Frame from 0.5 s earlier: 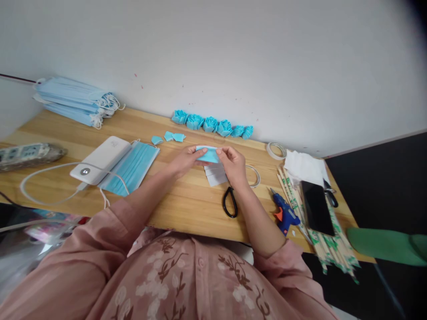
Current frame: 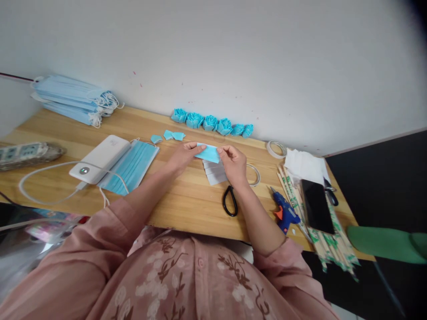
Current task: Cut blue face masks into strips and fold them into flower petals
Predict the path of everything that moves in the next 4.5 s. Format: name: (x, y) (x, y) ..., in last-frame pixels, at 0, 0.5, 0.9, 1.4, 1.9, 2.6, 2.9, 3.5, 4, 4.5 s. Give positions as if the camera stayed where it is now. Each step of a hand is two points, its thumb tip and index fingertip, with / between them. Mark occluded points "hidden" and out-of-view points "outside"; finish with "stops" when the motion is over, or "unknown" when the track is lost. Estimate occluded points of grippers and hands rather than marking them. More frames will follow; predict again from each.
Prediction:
left hand: (207, 147)/(205, 152) (211, 153)/(212, 149) (208, 149)/(207, 154) (209, 150)/(206, 155) (208, 150)/(206, 157) (206, 147)/(203, 153) (209, 147)/(204, 151) (209, 147)/(206, 151) (214, 152)/(210, 155) (215, 151)/(210, 157)
right hand: (218, 149)/(218, 154) (214, 152)/(214, 157) (230, 146)/(218, 149) (230, 147)/(217, 155) (213, 155)/(213, 168) (211, 155)/(217, 135) (211, 155)/(214, 142) (213, 150)/(213, 150) (223, 147)/(224, 158) (228, 145)/(224, 155)

